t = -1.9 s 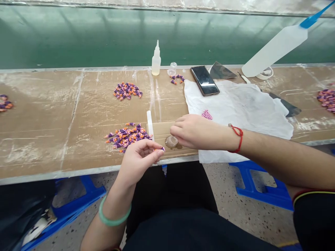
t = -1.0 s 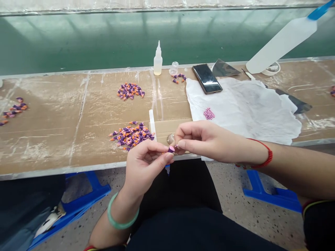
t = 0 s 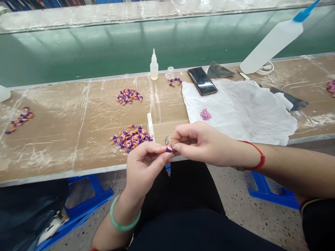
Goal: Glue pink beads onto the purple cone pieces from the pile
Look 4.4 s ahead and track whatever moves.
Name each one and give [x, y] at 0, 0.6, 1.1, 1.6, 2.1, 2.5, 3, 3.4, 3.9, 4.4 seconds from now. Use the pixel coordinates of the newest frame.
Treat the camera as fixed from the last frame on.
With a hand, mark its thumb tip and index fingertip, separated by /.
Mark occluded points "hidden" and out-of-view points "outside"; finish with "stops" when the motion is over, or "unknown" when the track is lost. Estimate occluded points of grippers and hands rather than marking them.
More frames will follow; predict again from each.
purple cone piece with orange tip: [169, 149] [170, 148] [171, 148] [176, 158] [179, 154] [164, 140] [121, 102] [123, 103] [122, 106] [122, 107]
tiny pink bead: [172, 148] [172, 147] [172, 146] [179, 158] [182, 153] hidden hidden hidden hidden hidden
left hand: [173, 154]/[166, 152] [174, 151]/[168, 150] [174, 150]/[169, 148] [167, 153]/[175, 160] [175, 150]/[180, 155] [161, 141]/[164, 144] [122, 105]/[121, 105] [122, 104]/[122, 105] [124, 108]/[121, 106] [122, 103]/[123, 104]
right hand: [175, 150]/[180, 152] [179, 149]/[185, 154] [179, 145]/[179, 153] [190, 154]/[183, 158] [189, 151]/[189, 158] [181, 141]/[181, 146] [197, 118]/[197, 122] [218, 107]/[217, 111] [227, 104]/[226, 109] [231, 105]/[230, 109]

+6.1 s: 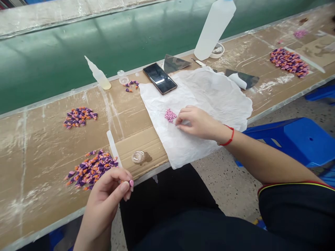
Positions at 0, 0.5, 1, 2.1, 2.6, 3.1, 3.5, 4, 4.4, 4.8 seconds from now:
purple cone piece with orange tip: [131, 183] [134, 185] [168, 173] [174, 179] hidden hidden hidden [156, 190] [153, 190] [148, 190]
tiny pink bead: hidden [174, 124] [180, 143] hidden hidden hidden hidden [170, 185] [169, 187] [163, 185]
left hand: [126, 181]/[127, 184] [130, 182]/[131, 186] [175, 172]/[170, 152] [178, 174]/[173, 171] [168, 175]/[171, 182] [164, 185]/[168, 196] [167, 187]/[170, 191] [165, 188]/[167, 193] [164, 187]/[163, 195] [159, 187]/[159, 194]
right hand: [178, 125]/[179, 128] [177, 124]/[178, 128] [181, 143]/[185, 146] [176, 171]/[177, 173] [171, 176]/[172, 175] [169, 180]/[175, 188] [169, 182]/[177, 191] [173, 183]/[179, 193] [173, 184]/[174, 193] [167, 182]/[171, 194]

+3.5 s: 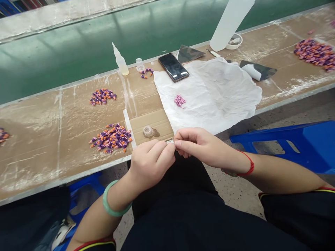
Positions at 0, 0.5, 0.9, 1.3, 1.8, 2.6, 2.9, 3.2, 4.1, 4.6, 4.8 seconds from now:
purple cone piece with orange tip: hidden [162, 148] [160, 147] [156, 147] [147, 153] [144, 150] [133, 146] [135, 147] [134, 147] [134, 150] [135, 150]
tiny pink bead: hidden [174, 144] [173, 144] [168, 144] [159, 141] [146, 138] [141, 137] [144, 134] [145, 124] [140, 146] [141, 147]
left hand: [171, 147]/[174, 152] [170, 146]/[171, 152] [169, 146]/[168, 152] [165, 145]/[164, 151] [150, 151]/[148, 154] [148, 151]/[145, 154] [135, 148]/[132, 149] [136, 150]/[133, 151] [136, 149]/[133, 150] [137, 153]/[132, 151] [139, 153]/[133, 151]
right hand: [173, 144]/[180, 152] [177, 142]/[181, 151] [177, 142]/[177, 149] [172, 142]/[174, 149] [155, 127]/[158, 127] [151, 127]/[156, 128] [141, 137]/[145, 140] [146, 134]/[152, 136] [148, 126]/[152, 127] [141, 146]/[148, 147] [141, 146]/[148, 149]

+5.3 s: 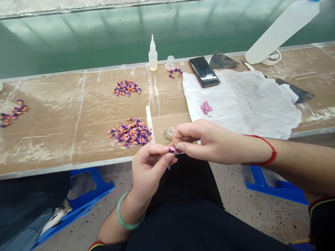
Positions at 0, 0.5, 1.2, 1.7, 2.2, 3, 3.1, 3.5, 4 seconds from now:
purple cone piece with orange tip: [172, 150] [172, 150] [173, 150] [174, 150] [173, 149] [162, 137] [147, 132] [135, 93] hidden
tiny pink bead: [175, 148] [175, 148] [176, 148] [176, 148] [175, 147] [164, 137] hidden hidden hidden
left hand: [175, 155]/[169, 152] [175, 155]/[169, 153] [177, 154]/[170, 153] [176, 154]/[171, 154] [176, 152]/[171, 152] [157, 140]/[161, 140] [147, 135]/[149, 133] [134, 96]/[135, 97] [137, 93]/[138, 91]
right hand: [177, 147]/[184, 152] [178, 149]/[183, 154] [177, 149]/[185, 154] [178, 150]/[186, 155] [179, 147]/[184, 155] [200, 124]/[194, 128] [206, 119]/[200, 123] [214, 110]/[207, 114] [232, 104]/[225, 108]

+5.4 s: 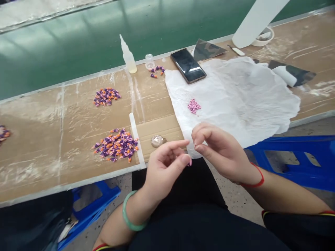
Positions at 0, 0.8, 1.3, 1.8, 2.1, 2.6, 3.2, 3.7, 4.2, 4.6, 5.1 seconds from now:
purple cone piece with orange tip: [189, 163] [184, 182] [181, 172] [175, 168] [177, 169] [177, 173] [164, 177] [160, 166] [158, 170] [155, 170] [146, 168]
tiny pink bead: hidden hidden hidden hidden hidden hidden [177, 169] [169, 162] [163, 159] [159, 156] [154, 153]
left hand: [191, 155]/[190, 146] [188, 175]/[190, 169] [183, 164]/[180, 168] [179, 161]/[174, 168] [180, 162]/[177, 169] [184, 163]/[176, 172] [172, 167]/[176, 177] [161, 165]/[160, 165] [162, 171]/[158, 171] [160, 173]/[156, 171] [147, 172]/[147, 169]
right hand: [194, 144]/[198, 149] [191, 160]/[186, 173] [181, 162]/[182, 168] [184, 156]/[182, 160] [181, 161]/[185, 167] [183, 162]/[183, 169] [180, 167]/[184, 173] [174, 159]/[177, 167] [158, 140]/[168, 144] [156, 141]/[168, 144] [154, 153]/[160, 157]

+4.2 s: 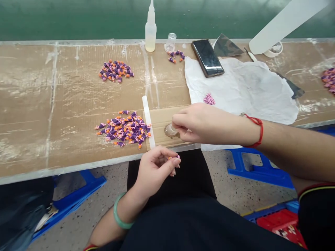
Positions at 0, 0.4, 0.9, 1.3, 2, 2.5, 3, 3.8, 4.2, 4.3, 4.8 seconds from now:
purple cone piece with orange tip: [177, 158] [174, 157] [173, 153] [184, 155] [188, 154] [188, 155] [187, 155] [188, 154] [186, 151] [179, 145] [107, 80]
tiny pink bead: [191, 145] [187, 142] [182, 138] [190, 150] [191, 152] [190, 153] [189, 153] [188, 152] [190, 149] [183, 143] hidden
left hand: [183, 159]/[176, 159] [182, 160]/[173, 159] [180, 156]/[172, 155] [189, 161]/[181, 159] [194, 161]/[184, 158] [192, 161]/[184, 159] [195, 160]/[184, 158] [197, 159]/[185, 157] [177, 154]/[195, 151] [170, 146]/[182, 143] [110, 85]/[110, 87]
right hand: [176, 128]/[189, 132] [174, 129]/[188, 132] [182, 139]/[190, 143] [190, 149]/[197, 154] [195, 152]/[196, 159] [193, 153]/[196, 161] [194, 153]/[198, 162] [195, 150]/[200, 161] [224, 121]/[212, 124] [222, 121]/[212, 123] [220, 116]/[214, 115]

